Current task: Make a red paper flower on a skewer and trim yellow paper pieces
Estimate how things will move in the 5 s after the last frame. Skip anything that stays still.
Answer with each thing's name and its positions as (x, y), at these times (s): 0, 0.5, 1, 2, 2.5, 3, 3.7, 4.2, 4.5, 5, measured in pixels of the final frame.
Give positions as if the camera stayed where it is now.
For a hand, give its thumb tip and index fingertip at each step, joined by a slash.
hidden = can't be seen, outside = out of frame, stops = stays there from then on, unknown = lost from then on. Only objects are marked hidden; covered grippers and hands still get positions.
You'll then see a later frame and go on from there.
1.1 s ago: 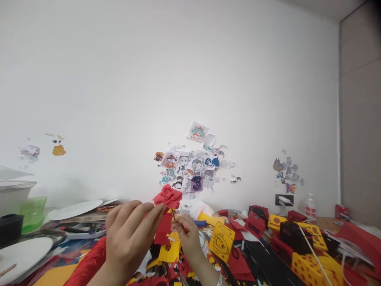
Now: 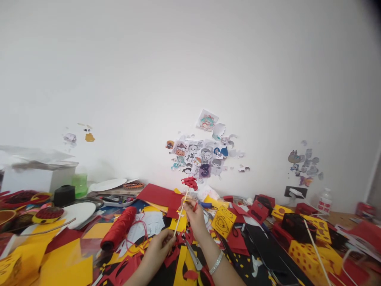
red paper flower on a skewer: (189, 186) (179, 193) (183, 191) (142, 175) hidden hidden (159, 181) (166, 183) (176, 186) (195, 197)
small yellow paper leaf: hidden hidden hidden hidden hidden hidden (163, 233) (166, 232) (180, 215) (185, 214)
left hand: (179, 235)/(175, 243) (175, 236)/(173, 243) (174, 239)/(172, 246) (144, 214)/(145, 218) unknown
right hand: (184, 204)/(181, 202) (177, 209)/(172, 210) (180, 209)/(174, 214) (178, 215)/(178, 207) (181, 231)/(175, 219) outside (169, 243)/(159, 240) (166, 231)/(166, 236) (181, 214)/(181, 216) (186, 215)/(185, 215)

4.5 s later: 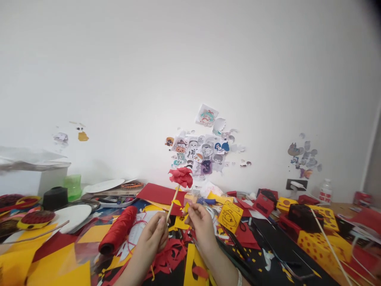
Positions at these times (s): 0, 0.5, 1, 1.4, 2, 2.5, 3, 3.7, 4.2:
red paper flower on a skewer: (180, 179) (201, 189) (200, 191) (198, 188) (198, 190) (189, 187) (193, 190) (195, 195) (195, 195)
small yellow paper leaf: (186, 209) (193, 207) (191, 209) (188, 211) (187, 209) (186, 212) (188, 212) (192, 217) (190, 217)
left hand: (169, 217)/(169, 225) (184, 228)/(182, 241) (181, 227)/(180, 241) (180, 226)/(179, 240) (180, 228)/(178, 241) (184, 222)/(186, 223) (185, 226)/(185, 235) (183, 226)/(178, 242) (183, 228)/(179, 245)

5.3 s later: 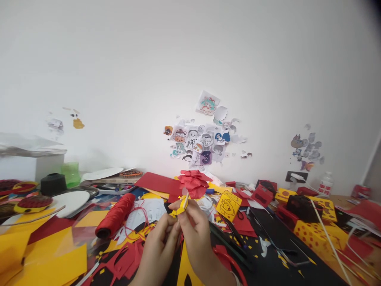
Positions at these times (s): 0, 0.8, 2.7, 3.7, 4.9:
red paper flower on a skewer: (193, 184) (183, 191) (177, 197) (170, 209) (178, 190)
small yellow paper leaf: (182, 207) (176, 218) (180, 228) hidden (177, 216)
left hand: (181, 222)/(178, 236) (172, 212)/(174, 219) (174, 229)/(170, 244) (170, 235)/(171, 245) (173, 230)/(178, 221)
right hand: (180, 212)/(171, 211) (171, 218)/(163, 213) (171, 227)/(171, 224) unknown

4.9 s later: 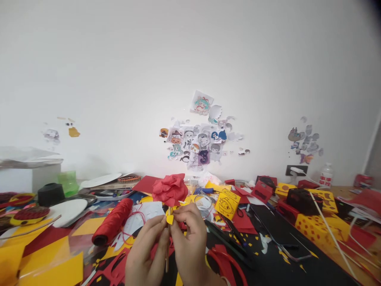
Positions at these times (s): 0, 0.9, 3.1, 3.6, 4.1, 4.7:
red paper flower on a skewer: (170, 191) (171, 193) (135, 187) (165, 239) (181, 183) (163, 182)
small yellow paper leaf: (170, 218) (154, 220) (135, 214) hidden hidden hidden
left hand: (167, 232)/(172, 224) (160, 224)/(156, 220) (135, 211)/(136, 225) (166, 238)/(164, 241) (168, 220)/(171, 219) (160, 214)/(158, 215)
right hand: (176, 219)/(170, 227) (168, 237)/(155, 223) unknown

